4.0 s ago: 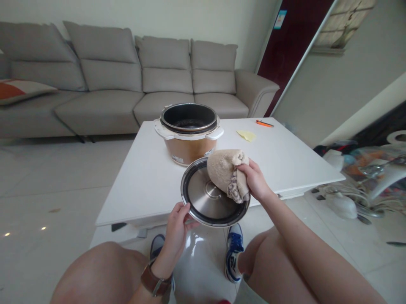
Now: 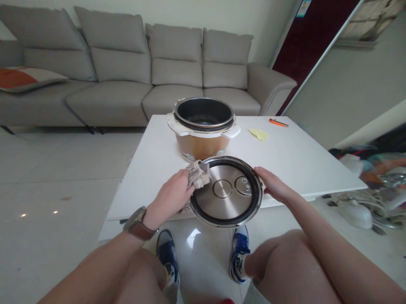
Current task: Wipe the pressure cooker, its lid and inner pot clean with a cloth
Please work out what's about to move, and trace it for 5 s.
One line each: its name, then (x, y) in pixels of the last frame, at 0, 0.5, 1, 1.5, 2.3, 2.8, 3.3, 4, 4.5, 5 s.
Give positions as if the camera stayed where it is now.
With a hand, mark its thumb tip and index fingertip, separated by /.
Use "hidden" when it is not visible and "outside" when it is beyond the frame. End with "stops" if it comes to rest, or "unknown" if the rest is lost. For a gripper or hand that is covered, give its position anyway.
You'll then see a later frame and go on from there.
round steel pressure cooker lid: (225, 191) (226, 193) (220, 194) (218, 196) (219, 195) (220, 196) (220, 196) (219, 196) stops
beige patterned cloth: (197, 177) (208, 188) (224, 189) (221, 167) (235, 215) (228, 214) (209, 171) (194, 169) (213, 172) (210, 170)
left hand: (191, 184)/(191, 181) (210, 204)/(216, 200) (228, 210)/(238, 202) (221, 179)/(225, 167) (228, 231)/(236, 231) (218, 224)/(233, 217) (203, 183)/(208, 172) (187, 164)/(189, 156) (211, 180)/(214, 168) (210, 165)/(210, 158)

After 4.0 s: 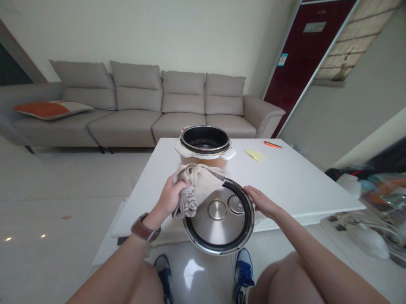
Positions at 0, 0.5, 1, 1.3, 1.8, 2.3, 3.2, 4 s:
beige patterned cloth: (195, 186) (212, 189) (209, 186) (224, 184) (235, 200) (232, 220) (214, 215) (203, 182)
left hand: (190, 181)/(192, 175) (211, 196)/(213, 186) (209, 183)/(209, 176) (234, 192)/(235, 184) (238, 213)/(247, 203) (230, 234)/(241, 229) (204, 204)/(211, 194) (210, 196)/(214, 189)

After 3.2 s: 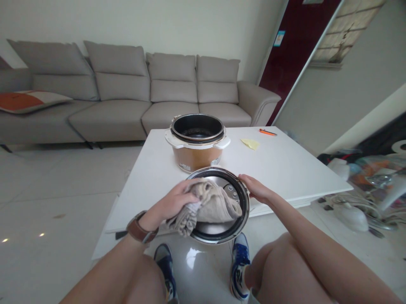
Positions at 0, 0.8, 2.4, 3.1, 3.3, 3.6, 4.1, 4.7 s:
beige patterned cloth: (208, 205) (197, 173) (183, 183) (189, 199) (186, 193) (181, 184) (192, 199) (210, 194)
left hand: (197, 196)/(205, 185) (205, 186)/(209, 179) (176, 190)/(183, 178) (188, 209)/(192, 204) unknown

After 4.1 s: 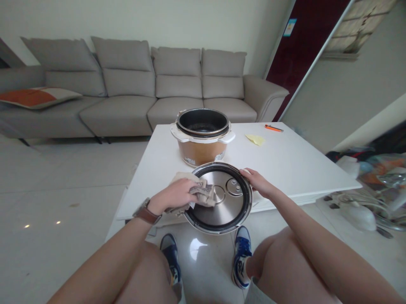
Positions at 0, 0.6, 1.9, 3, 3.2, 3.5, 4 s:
beige patterned cloth: (197, 191) (214, 186) (212, 182) (213, 169) (216, 188) (220, 197) (219, 197)
left hand: (198, 197)/(201, 194) (213, 198)/(224, 191) (206, 186)/(213, 174) (204, 182)/(209, 169) (211, 199)/(225, 195) (215, 212)/(224, 205) (219, 204)/(227, 194)

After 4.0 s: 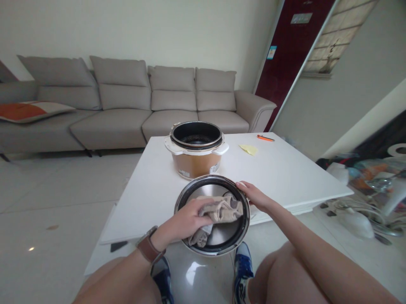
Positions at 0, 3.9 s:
round steel pressure cooker lid: (212, 215) (271, 167)
beige patterned cloth: (215, 213) (221, 195)
left hand: (215, 221)/(224, 209) (188, 172)/(190, 174)
right hand: (235, 182)/(236, 191) (236, 186)/(223, 186)

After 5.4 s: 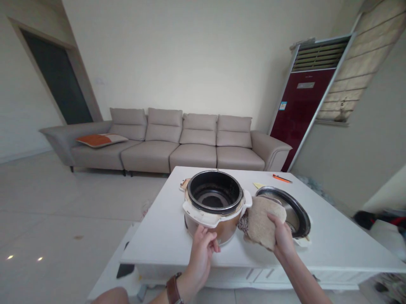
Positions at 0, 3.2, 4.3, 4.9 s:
beige patterned cloth: (261, 221) (207, 188) hidden (204, 190)
gold and white pressure cooker: (214, 207) (209, 209) (200, 206) (200, 206)
left hand: (217, 233)/(215, 225) (175, 198)/(178, 197) (177, 200)/(182, 201) (177, 200)/(180, 199)
right hand: (267, 214)/(267, 213) (206, 182)/(204, 182) unknown

